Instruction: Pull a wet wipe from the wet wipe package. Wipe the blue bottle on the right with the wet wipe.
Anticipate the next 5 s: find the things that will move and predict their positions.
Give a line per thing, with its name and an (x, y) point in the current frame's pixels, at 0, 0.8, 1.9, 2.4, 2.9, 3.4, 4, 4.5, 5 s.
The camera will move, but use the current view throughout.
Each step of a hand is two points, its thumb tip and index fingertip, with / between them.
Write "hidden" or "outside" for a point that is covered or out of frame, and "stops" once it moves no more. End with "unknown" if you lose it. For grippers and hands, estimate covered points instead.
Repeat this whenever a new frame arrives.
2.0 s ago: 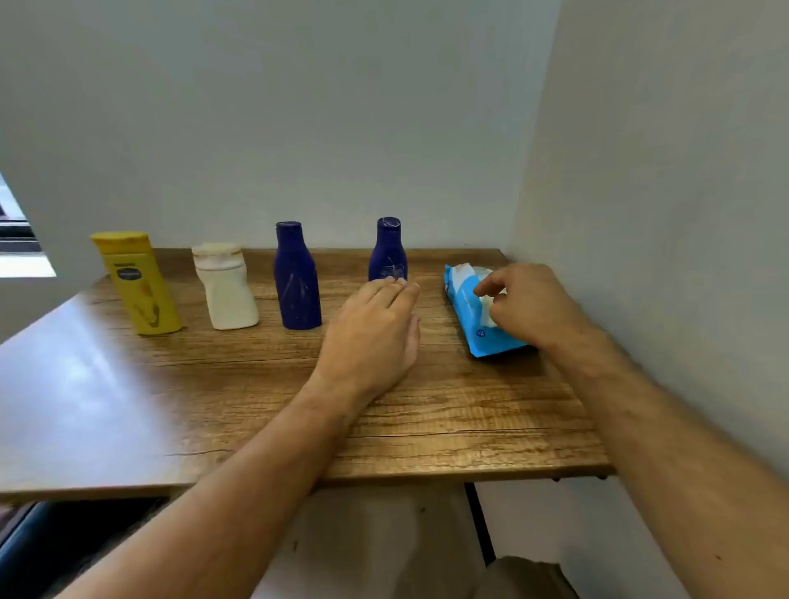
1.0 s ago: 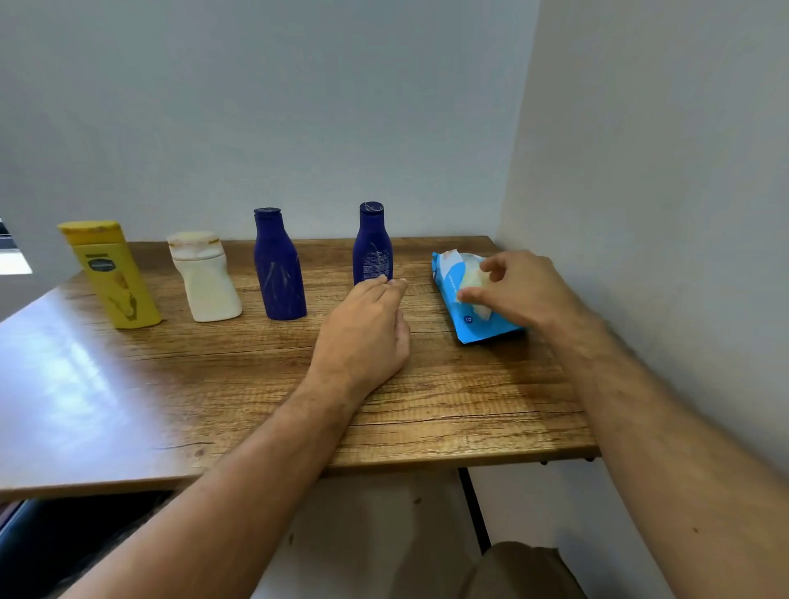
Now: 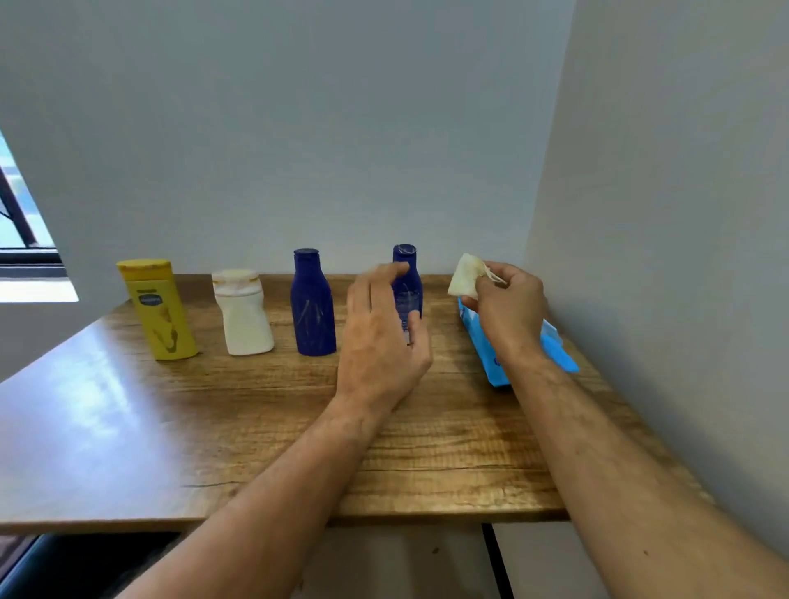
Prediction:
dark blue lotion bottle: (407, 294) (403, 288) (418, 285) (400, 291) (396, 285) (395, 286) (387, 285) (394, 291) (394, 289)
white wet wipe: (470, 275) (434, 261) (440, 278) (425, 256) (408, 294) (401, 295) (393, 313) (396, 298) (394, 299)
left hand: (414, 314)/(397, 265) (436, 271)/(383, 260) (423, 274)/(422, 274) (381, 271)/(406, 277) (376, 266)/(407, 277) (376, 266)/(407, 278) (372, 265)/(399, 279) (380, 271)/(409, 284) (377, 270)/(405, 282)
right hand: (483, 276)/(481, 260) (444, 262)/(443, 253) (446, 280)/(447, 268) (443, 260)/(436, 242) (409, 299)/(401, 289) (400, 299)/(393, 293) (393, 313)/(389, 314) (396, 301)/(388, 294) (393, 303)/(386, 295)

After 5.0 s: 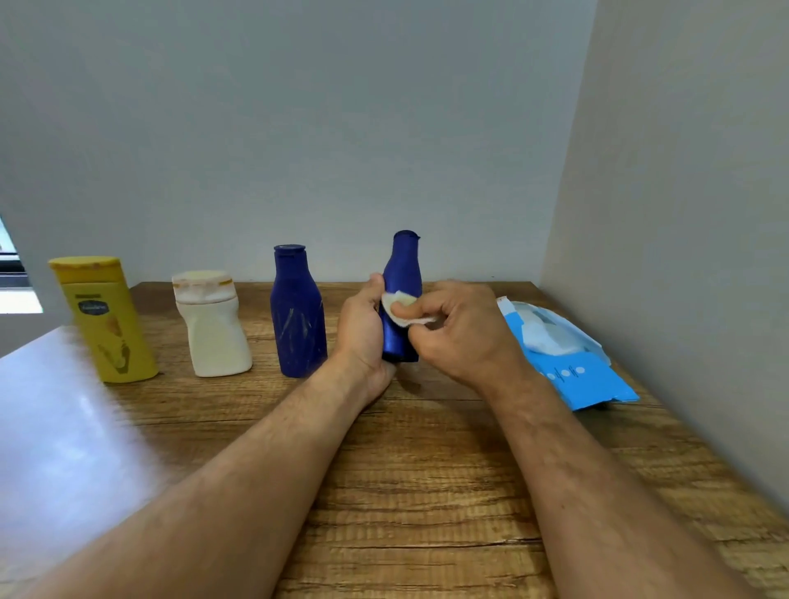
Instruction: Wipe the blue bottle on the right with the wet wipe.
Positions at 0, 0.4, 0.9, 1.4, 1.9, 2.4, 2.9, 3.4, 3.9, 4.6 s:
white wet wipe: (401, 309) (415, 279) (425, 278) (410, 286) (412, 286) (416, 279) (410, 298) (407, 324) (405, 331) (421, 281)
left hand: (380, 274)/(413, 290) (392, 282)/(425, 289) (388, 281)/(424, 287) (383, 278)/(417, 284) (380, 280)/(403, 273) (388, 278)/(415, 267) (381, 277)/(410, 269) (372, 276)/(399, 269) (367, 278)/(394, 278) (375, 278)/(396, 279)
right hand: (400, 314)/(391, 304) (418, 292)/(406, 272) (430, 289)/(418, 279) (410, 293)/(403, 282) (405, 289)/(402, 282) (411, 280)/(407, 274) (412, 298)/(405, 293) (410, 321)/(402, 320) (399, 329)/(412, 338) (418, 278)/(414, 277)

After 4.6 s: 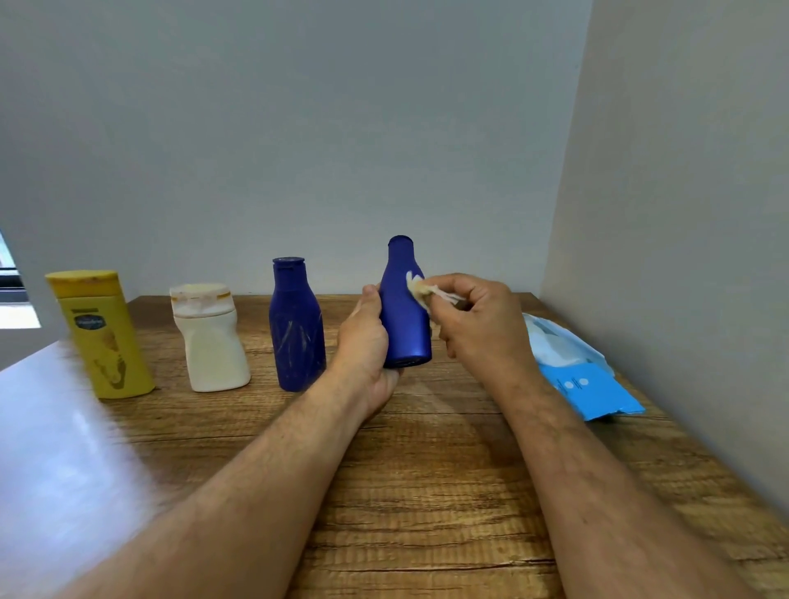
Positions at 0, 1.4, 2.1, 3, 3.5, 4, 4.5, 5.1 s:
dark blue lotion bottle: (404, 305) (404, 311) (413, 313) (421, 309) (433, 314) (423, 306) (417, 302) (398, 299)
white wet wipe: (422, 290) (412, 328) (430, 276) (434, 273) (442, 264) (435, 271) (434, 283) (409, 322)
left hand: (376, 287)/(397, 289) (412, 285)/(412, 285) (429, 298)/(441, 298) (436, 322)/(437, 292) (454, 340)/(436, 279) (451, 334)/(419, 260) (444, 324)/(422, 269) (382, 289)/(410, 295)
right hand: (419, 287)/(415, 285) (412, 323)/(412, 324) (430, 279)/(429, 273) (434, 268)/(434, 264) (451, 265)/(450, 252) (447, 274)/(443, 259) (441, 288)/(428, 269) (424, 327)/(408, 309)

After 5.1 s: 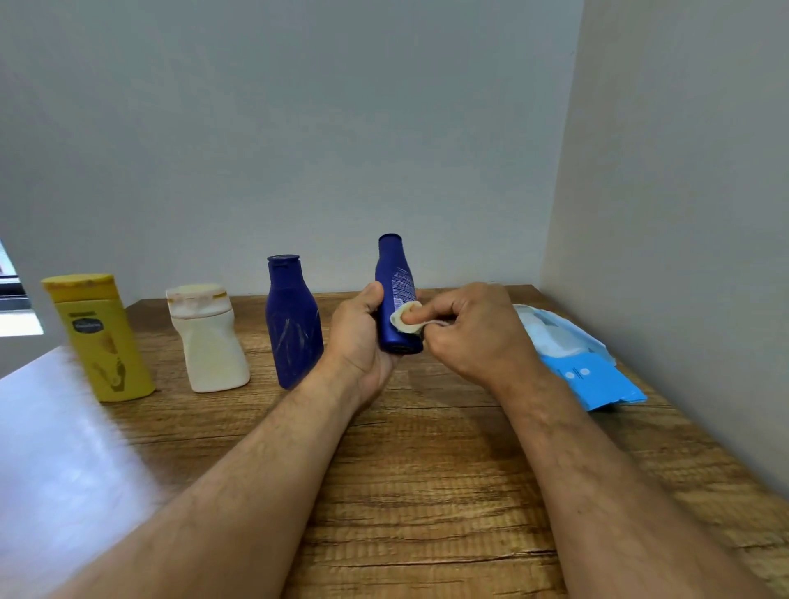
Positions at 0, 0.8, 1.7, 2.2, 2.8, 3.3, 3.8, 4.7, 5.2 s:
dark blue lotion bottle: (396, 295) (410, 310) (401, 302) (399, 306) (397, 309) (413, 315) (395, 313) (412, 315) (401, 321)
white wet wipe: (407, 317) (411, 295) (409, 327) (409, 336) (403, 347) (452, 269) (409, 316) (423, 291) (401, 308)
left hand: (379, 286)/(408, 291) (393, 295)/(399, 272) (389, 275)/(402, 273) (392, 290)/(411, 295) (389, 290)/(415, 300) (411, 289)/(420, 300) (382, 286)/(393, 287) (394, 293)/(405, 284) (381, 311)/(396, 302)
right hand: (422, 322)/(406, 305) (415, 298)/(406, 287) (402, 322)/(407, 322) (413, 333)/(411, 330) (404, 346)/(395, 340) (461, 266)/(459, 252) (421, 316)/(409, 310) (432, 296)/(416, 280) (415, 339)/(388, 297)

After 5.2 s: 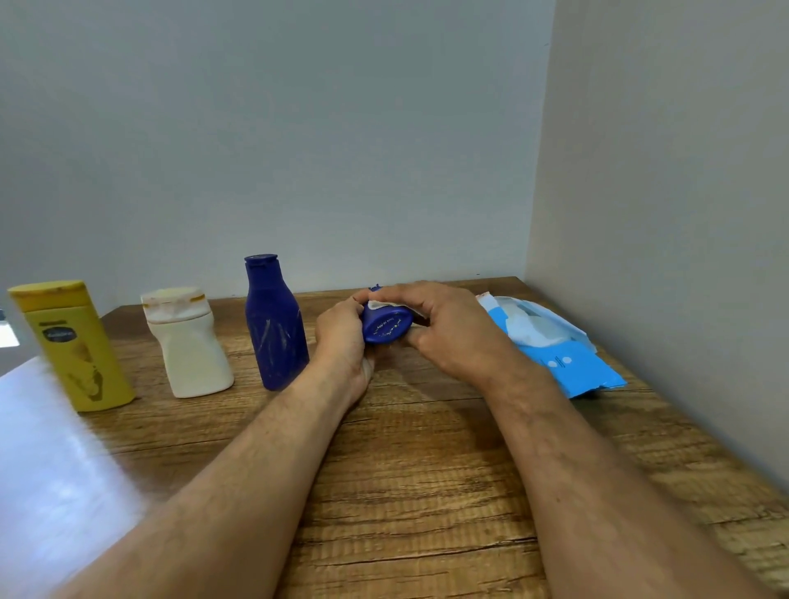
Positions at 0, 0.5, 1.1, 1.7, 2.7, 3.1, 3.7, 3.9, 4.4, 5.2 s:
dark blue lotion bottle: (385, 317) (395, 295) (378, 294) (377, 298) (376, 296) (379, 296) (379, 297) (378, 294) (375, 287) (386, 297)
white wet wipe: (382, 304) (432, 290) (418, 278) (392, 289) (382, 292) (383, 299) (398, 289) (404, 294) (412, 268) (405, 271)
left hand: (364, 308)/(379, 298) (390, 323)/(401, 285) (404, 299)/(397, 276) (394, 304)/(393, 285) (391, 301)/(399, 287) (397, 307)/(406, 293) (397, 310)/(406, 289) (400, 310)/(403, 281) (402, 299)/(395, 275) (407, 310)/(406, 282)
right hand: (398, 334)/(369, 293) (404, 304)/(399, 266) (409, 278)/(403, 248) (390, 293)/(380, 265) (387, 295)/(375, 267) (382, 298)/(373, 279) (395, 287)/(388, 267) (405, 292)/(397, 281) (417, 271)/(409, 242) (417, 273)/(405, 253)

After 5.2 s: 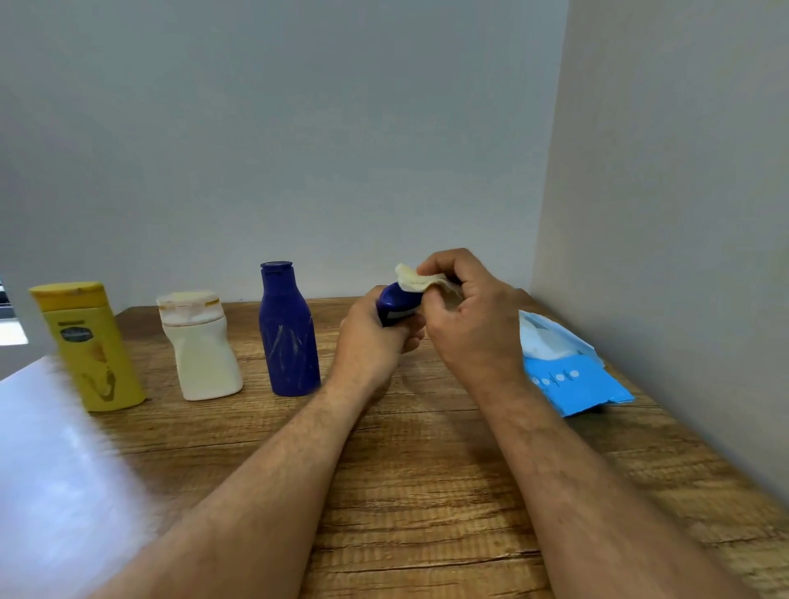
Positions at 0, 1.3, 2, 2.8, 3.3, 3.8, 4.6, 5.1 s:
dark blue lotion bottle: (397, 305) (388, 301) (412, 330) (399, 304) (375, 299) (391, 311) stops
white wet wipe: (418, 280) (417, 280) (438, 280) (443, 261) (404, 311) (419, 283) (406, 291) (434, 276)
left hand: (417, 319)/(416, 291) (416, 308)/(411, 287) (411, 306)/(422, 292) (408, 343)/(407, 287) (391, 333)/(385, 289) (394, 343)/(398, 294) stops
right hand: (430, 283)/(419, 263) (433, 279)/(421, 251) (450, 274)/(437, 264) (462, 265)/(451, 240) (430, 301)/(400, 279) (444, 275)/(423, 239) (429, 289)/(406, 264) (456, 274)/(435, 249)

